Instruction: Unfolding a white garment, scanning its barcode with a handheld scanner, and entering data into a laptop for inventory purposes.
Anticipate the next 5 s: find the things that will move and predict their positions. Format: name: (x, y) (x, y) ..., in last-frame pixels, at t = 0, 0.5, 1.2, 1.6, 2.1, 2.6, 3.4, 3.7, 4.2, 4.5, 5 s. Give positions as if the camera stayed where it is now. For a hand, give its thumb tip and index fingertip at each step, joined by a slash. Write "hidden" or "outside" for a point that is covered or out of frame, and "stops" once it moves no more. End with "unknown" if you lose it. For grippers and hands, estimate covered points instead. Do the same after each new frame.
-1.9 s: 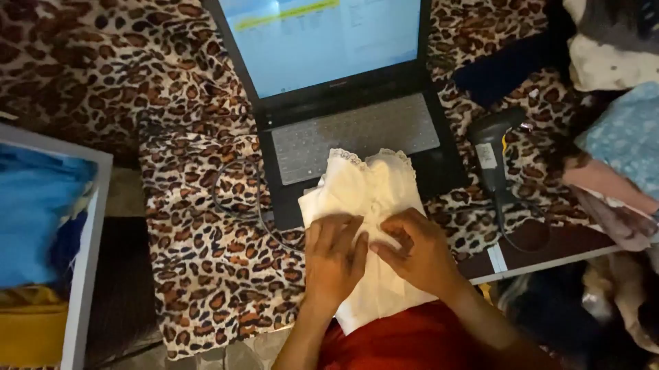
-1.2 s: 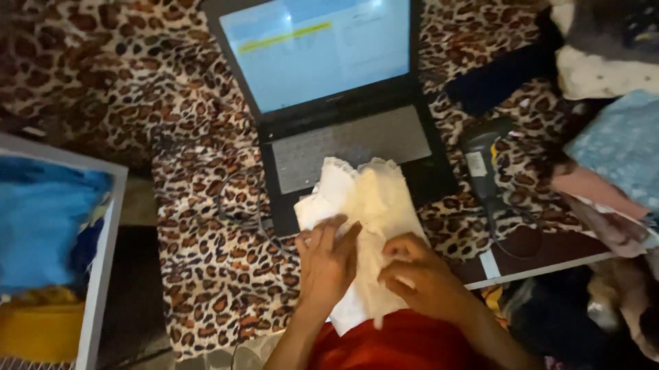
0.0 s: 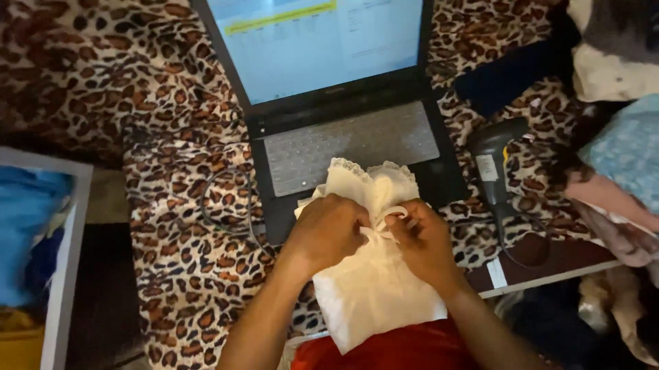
white lace-trimmed garment: (371, 252) (367, 251) (368, 251) (369, 248) (348, 196) (337, 196) (332, 196) (330, 193) (337, 195) stops
left hand: (362, 241)/(368, 237) (364, 226)/(363, 230) (353, 234)/(357, 220) (360, 205)/(346, 203) (336, 181)/(339, 157) (334, 176)/(344, 155) (325, 169)/(333, 160) (319, 165)/(326, 165) (339, 172)/(342, 172) (319, 160)/(325, 161) (324, 195)/(333, 183)
right hand: (389, 215)/(395, 216) (366, 237)/(378, 216) (387, 220)/(404, 197) (377, 248)/(403, 209) (377, 186)/(407, 139) (341, 183)/(340, 163) (328, 178)/(348, 169) (342, 176)/(354, 177) (348, 161)/(354, 172) (374, 159)/(371, 173) (329, 196)/(352, 195)

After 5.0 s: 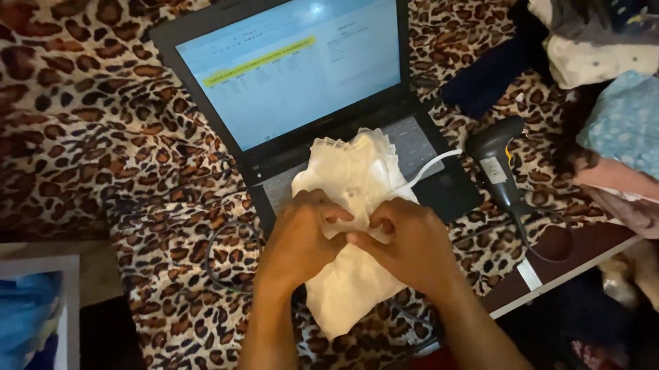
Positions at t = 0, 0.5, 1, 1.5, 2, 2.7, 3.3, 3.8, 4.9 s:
left hand: (346, 235)/(352, 220) (354, 238)/(355, 236) (339, 201)/(341, 177) (345, 195)/(335, 211) (356, 200)/(349, 201) (338, 205)/(346, 197) (343, 208)/(353, 200) (342, 208)/(352, 202) (346, 202)/(348, 192)
right hand: (352, 234)/(375, 228) (375, 218)/(378, 220) (359, 220)/(381, 192) (381, 200)/(386, 190) (374, 206)/(376, 192) (369, 210)/(366, 192) (366, 206)/(362, 192) (368, 204)/(365, 184) (371, 205)/(366, 184)

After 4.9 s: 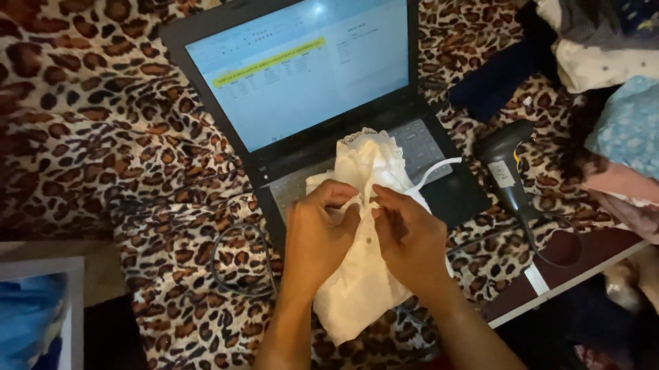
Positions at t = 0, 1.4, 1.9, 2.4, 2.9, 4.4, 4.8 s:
white lace-trimmed garment: (366, 234) (369, 235) (367, 236) (367, 234) (371, 232) (403, 213) (405, 248)
left hand: (355, 205)/(358, 196) (358, 240)/(359, 240) (359, 233)/(361, 240) (350, 238)/(353, 250) (347, 227)/(340, 230) (382, 210)/(317, 167) (425, 279)/(336, 222)
right hand: (380, 209)/(376, 188) (386, 235)/(380, 228) (380, 237)/(379, 226) (377, 239)/(374, 228) (398, 230)/(405, 218) (439, 213)/(434, 197) (418, 265)/(421, 225)

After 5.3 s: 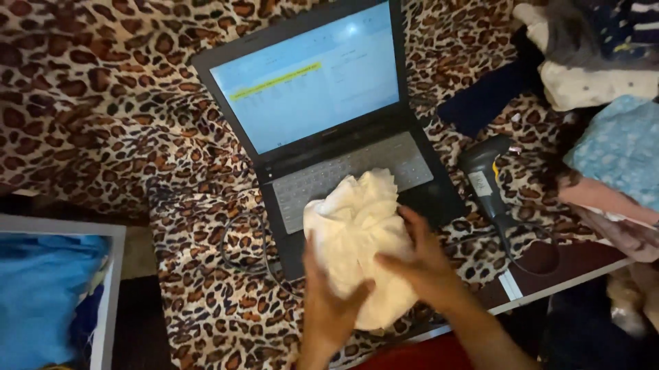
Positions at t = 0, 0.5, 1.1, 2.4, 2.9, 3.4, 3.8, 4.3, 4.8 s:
white lace-trimmed garment: (362, 249) (367, 260) (373, 254) (362, 251) (363, 250) (361, 253) (379, 264) (372, 265) (372, 265)
black handheld barcode scanner: (484, 176) (484, 176) (485, 169) (412, 275) (416, 274) (409, 271) (452, 189) (471, 176) (475, 178)
left hand: (375, 281)/(309, 230) (387, 288)/(344, 248) (401, 266)/(372, 222) (374, 258)/(338, 217) (373, 263)/(340, 218) (374, 260)/(327, 212) (385, 277)/(354, 224) (322, 210)/(299, 191) (323, 206)/(303, 191)
right hand: (378, 259)/(401, 210) (411, 246)/(421, 207) (470, 191)/(505, 155) (431, 314)/(416, 272) (420, 300)/(404, 268) (414, 297)/(398, 261) (433, 210)/(463, 187) (448, 188)/(492, 178) (368, 185)/(364, 161)

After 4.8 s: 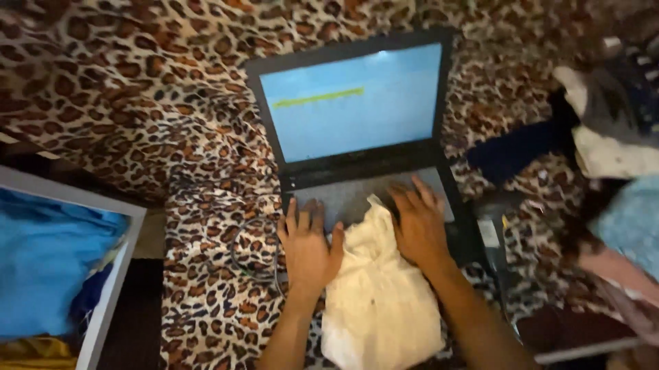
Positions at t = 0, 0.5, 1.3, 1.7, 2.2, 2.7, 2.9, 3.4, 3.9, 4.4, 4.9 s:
white lace-trimmed garment: (379, 288) (379, 288) (379, 288) (379, 288) (379, 288) (379, 288) (379, 288) (379, 288) (379, 288) (381, 318) (380, 308)
left hand: (341, 225)/(322, 207) (340, 227)/(321, 208) (340, 226)/(322, 209) (342, 229)/(328, 217) (340, 229)/(327, 223) (341, 226)/(330, 223) (341, 225)/(330, 224) (342, 224)/(332, 230) (345, 226)/(331, 229) (368, 254)/(346, 228) (346, 234)/(333, 238)
right hand: (387, 213)/(387, 189) (388, 212)/(385, 190) (390, 218)/(391, 185) (400, 237)/(392, 211) (407, 247)/(404, 200) (406, 234)/(409, 218) (407, 231)/(413, 209) (405, 233)/(423, 208) (403, 235)/(411, 207) (392, 258)/(390, 213) (403, 252)/(390, 212)

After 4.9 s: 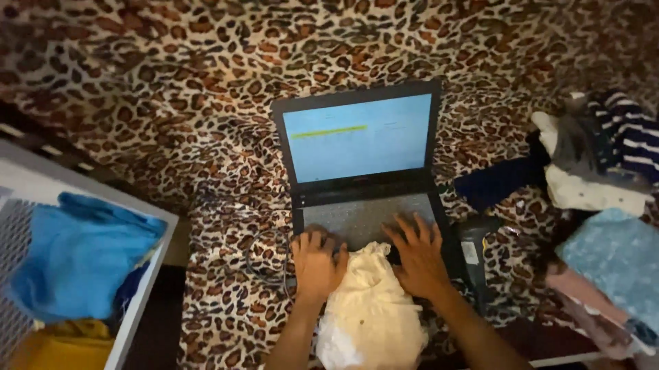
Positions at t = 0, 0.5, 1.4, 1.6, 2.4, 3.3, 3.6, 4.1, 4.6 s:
left hand: (346, 246)/(334, 248) (346, 246)/(339, 239) (354, 249)/(339, 238) (354, 247)/(339, 240) (341, 245)/(330, 247) (347, 247)/(340, 227) (346, 250)/(342, 223) (354, 245)/(340, 224) (339, 240)/(327, 234)
right hand: (394, 265)/(384, 229) (381, 251)/(382, 224) (400, 252)/(412, 217) (401, 246)/(423, 220) (403, 241)/(414, 223) (375, 257)/(370, 247) (373, 257)/(375, 249) (372, 257)/(374, 240) (373, 256)/(376, 237)

